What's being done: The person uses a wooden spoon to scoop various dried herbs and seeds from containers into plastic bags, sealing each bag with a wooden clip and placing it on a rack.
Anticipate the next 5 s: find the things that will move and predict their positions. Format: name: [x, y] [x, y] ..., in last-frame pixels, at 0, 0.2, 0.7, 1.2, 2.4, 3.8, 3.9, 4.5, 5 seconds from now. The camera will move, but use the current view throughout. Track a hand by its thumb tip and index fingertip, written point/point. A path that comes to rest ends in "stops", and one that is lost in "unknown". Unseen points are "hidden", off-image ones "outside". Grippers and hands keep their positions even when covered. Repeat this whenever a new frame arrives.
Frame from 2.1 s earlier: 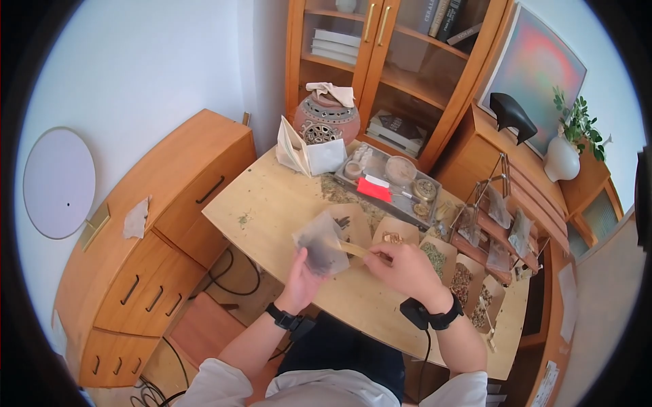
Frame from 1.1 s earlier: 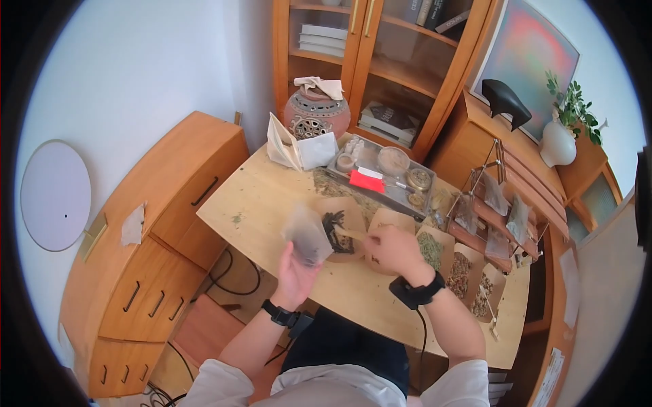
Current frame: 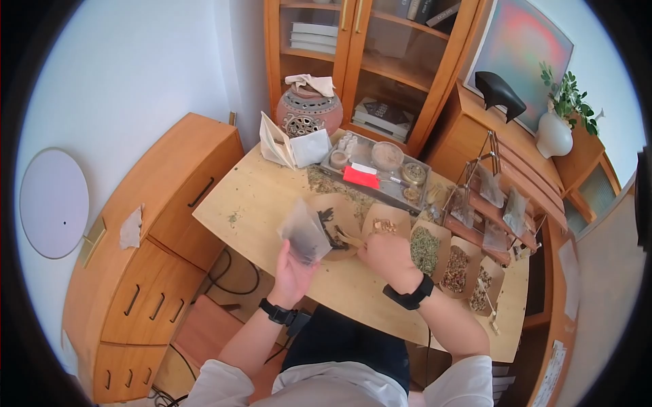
wooden tongs: [354, 242] [350, 230] [332, 235] [349, 246] [352, 221] [340, 230] [359, 219] [359, 254] [356, 244]
right hand: [364, 249]/[373, 252] [367, 240]/[371, 242] [350, 244]/[354, 238] [363, 248]/[367, 248] [370, 232]/[370, 231] [361, 237]/[359, 238] [374, 227]/[372, 227] [371, 257]/[378, 260] [365, 249]/[375, 253]

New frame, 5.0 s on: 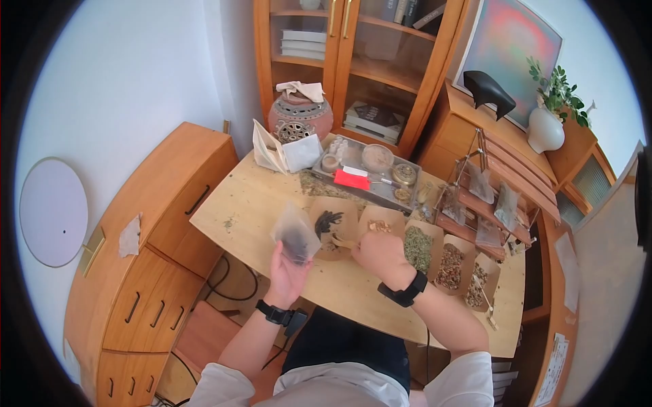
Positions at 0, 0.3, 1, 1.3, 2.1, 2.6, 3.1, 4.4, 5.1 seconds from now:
wooden tongs: [348, 244] [347, 228] [353, 222] [333, 220] [353, 220] [349, 221] [326, 223] [353, 225] [345, 207]
right hand: [357, 249]/[367, 252] [362, 237]/[364, 237] [363, 226]/[366, 226] [343, 226]/[347, 231] [362, 223]/[369, 225] [360, 225]/[364, 226] [340, 230]/[342, 229] [366, 225]/[370, 224] [364, 210]/[364, 211]

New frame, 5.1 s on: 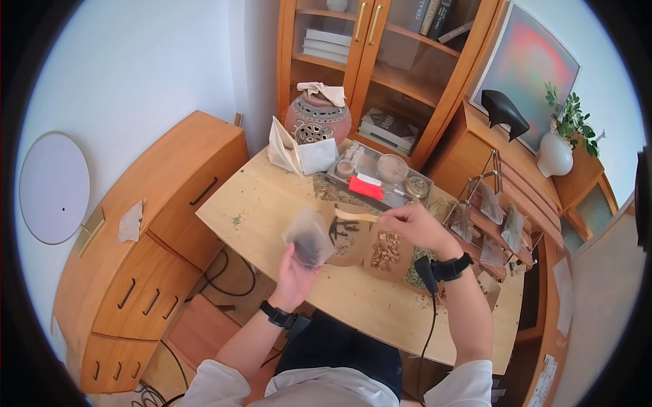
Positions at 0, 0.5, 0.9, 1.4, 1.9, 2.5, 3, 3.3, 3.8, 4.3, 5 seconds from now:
wooden tongs: [362, 217] [361, 226] [359, 234] [351, 225] [369, 228] [363, 221] [342, 236] [369, 224] [364, 221] [345, 228] [350, 230]
right hand: [381, 222]/[380, 222] [377, 234]/[378, 231] [370, 238]/[376, 238] [370, 231]/[368, 231] [382, 232]/[384, 231] [378, 226]/[379, 226] [363, 241]/[364, 235] [380, 228]/[383, 225] [374, 222]/[378, 223] [364, 233]/[363, 232] [357, 231]/[365, 238]

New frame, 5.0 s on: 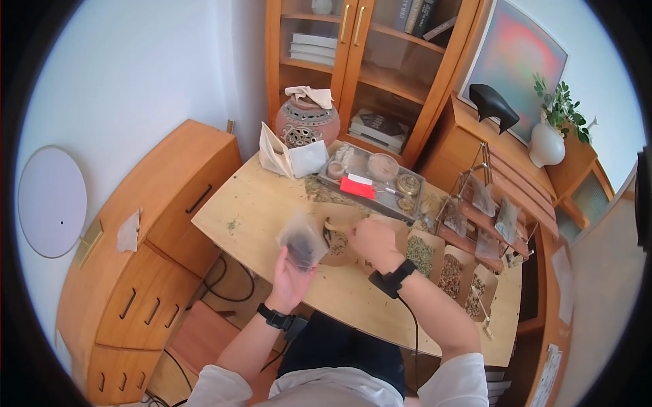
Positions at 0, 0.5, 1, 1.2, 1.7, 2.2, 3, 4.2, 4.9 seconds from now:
wooden tongs: [342, 230] [343, 229] [334, 236] [347, 224] [338, 243] [339, 231] [330, 237] [350, 215] [331, 227]
right hand: [349, 231]/[358, 237] [352, 232]/[356, 236] [348, 240]/[351, 242] [358, 232]/[361, 232] [349, 246]/[354, 252] [356, 239]/[357, 238] [340, 245]/[343, 243] [357, 217]/[363, 216] [349, 230]/[350, 232]

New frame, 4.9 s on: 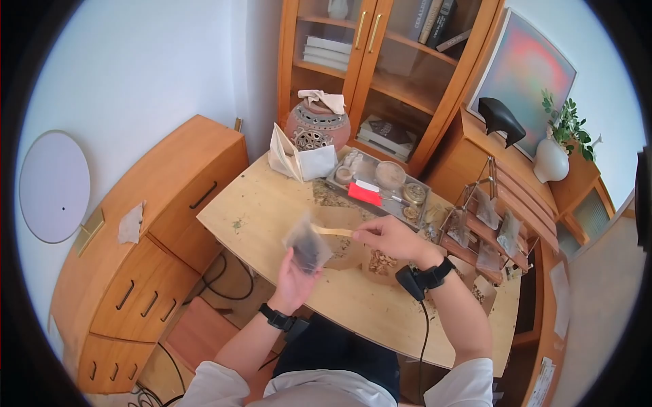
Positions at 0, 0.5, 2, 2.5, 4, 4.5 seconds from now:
translucent plastic bag of dark herbs: [308, 245] [330, 273] [420, 341] [416, 335] [422, 334] [425, 344]
wooden tongs: [339, 232] [388, 274] [440, 335] [445, 337] [444, 336] [445, 350]
left hand: [291, 246]/[307, 238] [314, 274]/[338, 274] [412, 332]/[412, 325] [364, 281]/[366, 270] [371, 279]/[379, 262] [410, 352]/[416, 323]
right hand: [358, 236]/[357, 237] [379, 299]/[382, 286] [434, 339]/[433, 339] [436, 337]/[435, 336] [437, 338]/[435, 335] [437, 353]/[437, 346]

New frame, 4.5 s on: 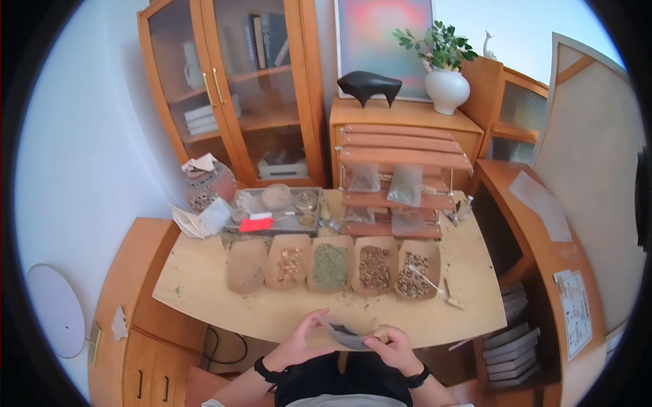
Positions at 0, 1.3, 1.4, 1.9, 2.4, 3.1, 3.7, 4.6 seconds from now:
wooden tongs: [379, 335] [373, 313] stops
left hand: [333, 349]/[329, 318] [336, 324]/[338, 320] [338, 324]/[339, 319] [337, 323]/[338, 325] [327, 321]/[330, 320] [334, 322]/[328, 310] [332, 323]/[326, 316] [329, 318]/[332, 315]
right hand: [364, 341]/[364, 333] [352, 324]/[354, 316] [351, 323]/[353, 318] [352, 322]/[350, 317] [352, 325]/[347, 320] [351, 327]/[347, 321] [352, 324]/[352, 319] [354, 321]/[353, 318]

